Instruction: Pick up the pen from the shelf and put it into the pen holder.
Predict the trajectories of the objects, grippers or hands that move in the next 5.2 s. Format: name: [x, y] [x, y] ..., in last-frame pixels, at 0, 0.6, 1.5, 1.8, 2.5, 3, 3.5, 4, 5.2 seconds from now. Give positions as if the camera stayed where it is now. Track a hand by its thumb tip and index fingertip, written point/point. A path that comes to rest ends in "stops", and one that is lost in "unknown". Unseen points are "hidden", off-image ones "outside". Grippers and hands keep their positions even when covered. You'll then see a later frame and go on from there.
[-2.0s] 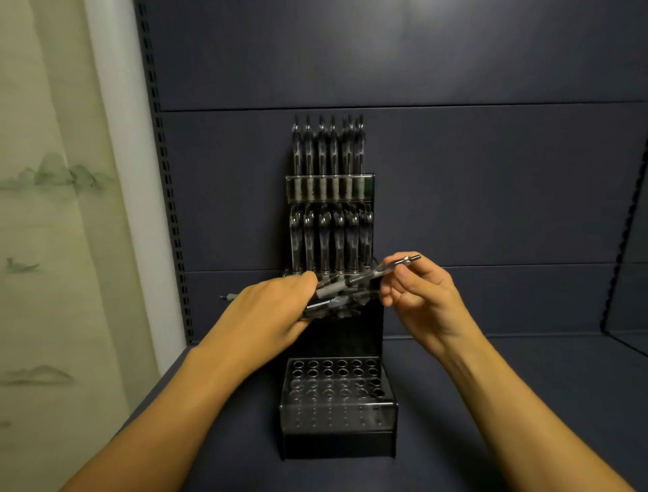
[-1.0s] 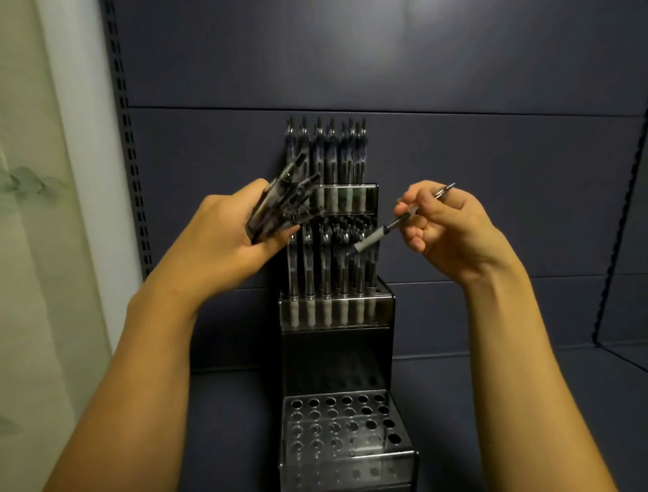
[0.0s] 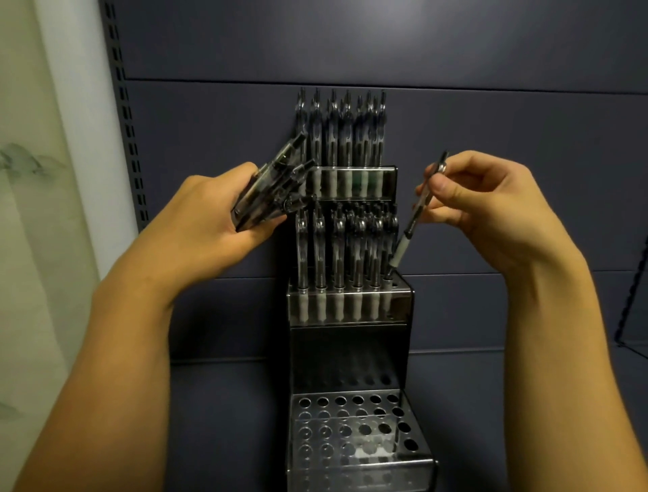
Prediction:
bunch of black gel pens: [263, 193] [263, 200] [255, 226] [242, 269] [258, 413] [271, 403] [234, 401] [238, 433] [238, 427]
black gel pen with grey grip: [416, 215] [409, 230] [393, 264] stops
black gel pen with grey grip: hidden hidden hidden hidden hidden outside [359, 468] [369, 491] [289, 419]
left hand: [282, 218]/[261, 214] [282, 224]/[260, 222] [269, 253]/[250, 251] [249, 299]/[226, 294] [252, 437]/[244, 426] [258, 438]/[261, 421] [218, 433]/[205, 422] [230, 463]/[210, 470] [239, 446]/[222, 454]
right hand: [431, 185]/[428, 180] [409, 206]/[417, 206] [391, 261]/[406, 259] [402, 285]/[421, 277] [291, 457]/[295, 413] [315, 423]/[312, 402] [388, 319]/[385, 323] [368, 344]/[376, 333] [282, 350]/[318, 362]

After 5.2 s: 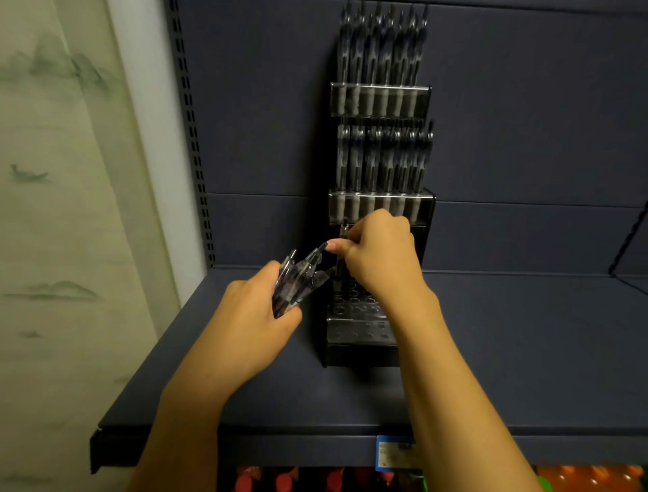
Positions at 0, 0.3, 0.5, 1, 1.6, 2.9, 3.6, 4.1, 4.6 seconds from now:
bunch of black gel pens: [294, 285] [293, 283] [297, 282] [313, 280] [310, 281] [298, 271] [302, 275] [307, 273] [316, 275]
black gel pen with grey grip: hidden hidden hidden hidden [332, 279] [388, 223] [361, 259] hidden hidden
left hand: [294, 299]/[284, 300] [295, 299]/[283, 299] [298, 299]/[288, 300] [314, 297]/[307, 294] [321, 295]/[311, 291] [311, 284]/[293, 290] [313, 285]/[298, 292] [321, 288]/[305, 292] [338, 291]/[331, 282]
right hand: [322, 241]/[351, 254] [326, 254]/[358, 262] [327, 269]/[356, 272] [354, 286]/[342, 270] [338, 274]/[343, 264] [388, 209]/[404, 213] [347, 242]/[367, 248] [347, 266]/[348, 254] [344, 263]/[338, 245]

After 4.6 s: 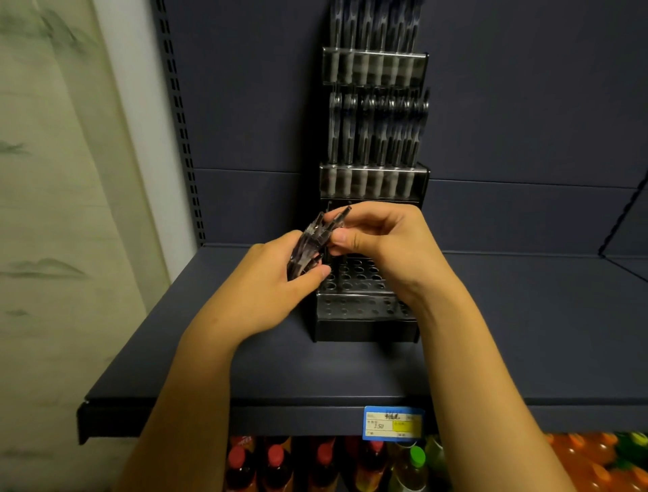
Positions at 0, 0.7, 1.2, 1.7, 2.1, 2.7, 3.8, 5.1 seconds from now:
bunch of black gel pens: [306, 250] [299, 245] [309, 249] [305, 252] [308, 255] [304, 256] [316, 252] [316, 263]
black gel pen with grey grip: [326, 234] [383, 196] [380, 211] [373, 213] [365, 237] [362, 243] stops
black gel pen with grey grip: hidden hidden hidden hidden hidden hidden [351, 246] [388, 211]
left hand: [328, 265]/[321, 257] [320, 257]/[291, 269] [325, 260]/[304, 266] [322, 262]/[301, 268] [325, 265]/[306, 270] [321, 266]/[300, 272] [340, 274]/[319, 267] [337, 272]/[309, 271]
right hand: [334, 238]/[328, 219] [416, 177]/[417, 174] [383, 190]/[392, 186] [373, 189]/[385, 185] [355, 217]/[372, 214] [356, 232]/[375, 216] [371, 237]/[369, 227] [396, 187]/[396, 170]

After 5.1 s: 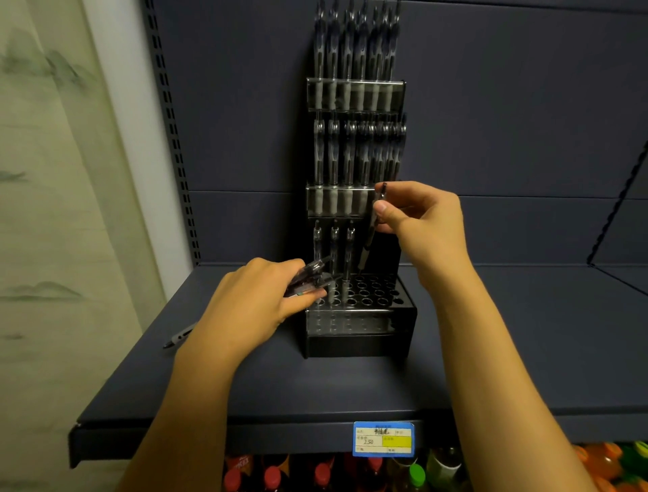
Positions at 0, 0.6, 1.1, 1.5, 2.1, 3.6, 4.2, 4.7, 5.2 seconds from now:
black gel pen with grey grip: [373, 227] [371, 233] [363, 259] stops
black gel pen with grey grip: hidden hidden hidden hidden [323, 274] [388, 234] [380, 251] [378, 260] [377, 259]
left hand: [324, 288]/[298, 288] [312, 290]/[297, 296] [313, 289]/[300, 296] [315, 288]/[297, 295] [322, 290]/[311, 290] [308, 284]/[289, 306] [309, 284]/[293, 307] [311, 282]/[293, 304] [317, 267]/[312, 275]
right hand: [379, 205]/[379, 188] [376, 208]/[377, 193] [360, 241]/[374, 225] [351, 234]/[363, 241] [322, 271]/[327, 270] [396, 208]/[399, 196] [381, 228]/[387, 221] [376, 245]/[389, 248] [313, 255]/[339, 286]

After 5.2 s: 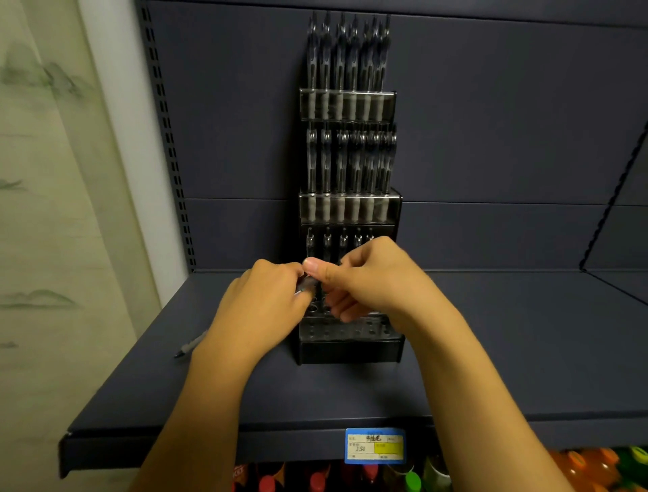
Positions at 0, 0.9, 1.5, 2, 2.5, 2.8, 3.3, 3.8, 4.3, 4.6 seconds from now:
bunch of black gel pens: [303, 284] [294, 284] [300, 283] [304, 281] [297, 260] [266, 223] [240, 226] [240, 243] [263, 249] [265, 252]
black gel pen with grey grip: [306, 280] [373, 226] [394, 233] [392, 243] [383, 265] stops
left hand: [309, 274]/[305, 282] [308, 277]/[284, 302] [314, 276]/[290, 300] [321, 273]/[295, 299] [322, 249]/[291, 275] [296, 214]/[264, 242] [266, 191]/[242, 213] [266, 206]/[249, 234] [289, 216]/[278, 246] [288, 222]/[282, 247]
right hand: [305, 262]/[331, 293] [394, 200]/[388, 208] [404, 206]/[398, 204] [396, 217]/[393, 215] [381, 250]/[388, 257] [378, 243]/[397, 249] [233, 276]/[240, 274] [240, 303]/[248, 298] [262, 311]/[264, 316] [268, 295]/[271, 316]

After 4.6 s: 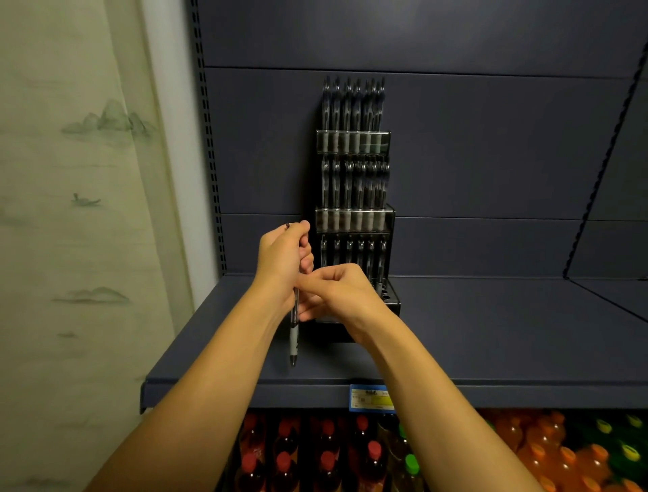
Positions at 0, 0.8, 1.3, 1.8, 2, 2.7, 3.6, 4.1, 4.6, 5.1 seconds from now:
black gel pen with grey grip: [295, 320] [338, 245] [327, 253] [323, 269] stops
black gel pen with grey grip: hidden [273, 254] [238, 292] [248, 296] [282, 282] [298, 281] [343, 246] [343, 247] [335, 269] [334, 269]
left hand: [308, 228]/[304, 245] [279, 253]/[265, 267] [272, 292]/[272, 295] [275, 295]/[275, 300] [277, 291]/[277, 296] [296, 291]/[291, 293] [283, 294]/[279, 297] [295, 289]/[280, 300] [294, 290]/[276, 304] [298, 280]/[281, 293]
right hand: [294, 279]/[296, 295] [343, 218]/[346, 215] [330, 230]/[332, 226] [322, 256]/[331, 256] [323, 260]/[334, 263] [301, 278]/[307, 281] [353, 226]/[362, 222] [347, 225]/[351, 219] [335, 257]/[338, 250] [357, 260]/[361, 261]

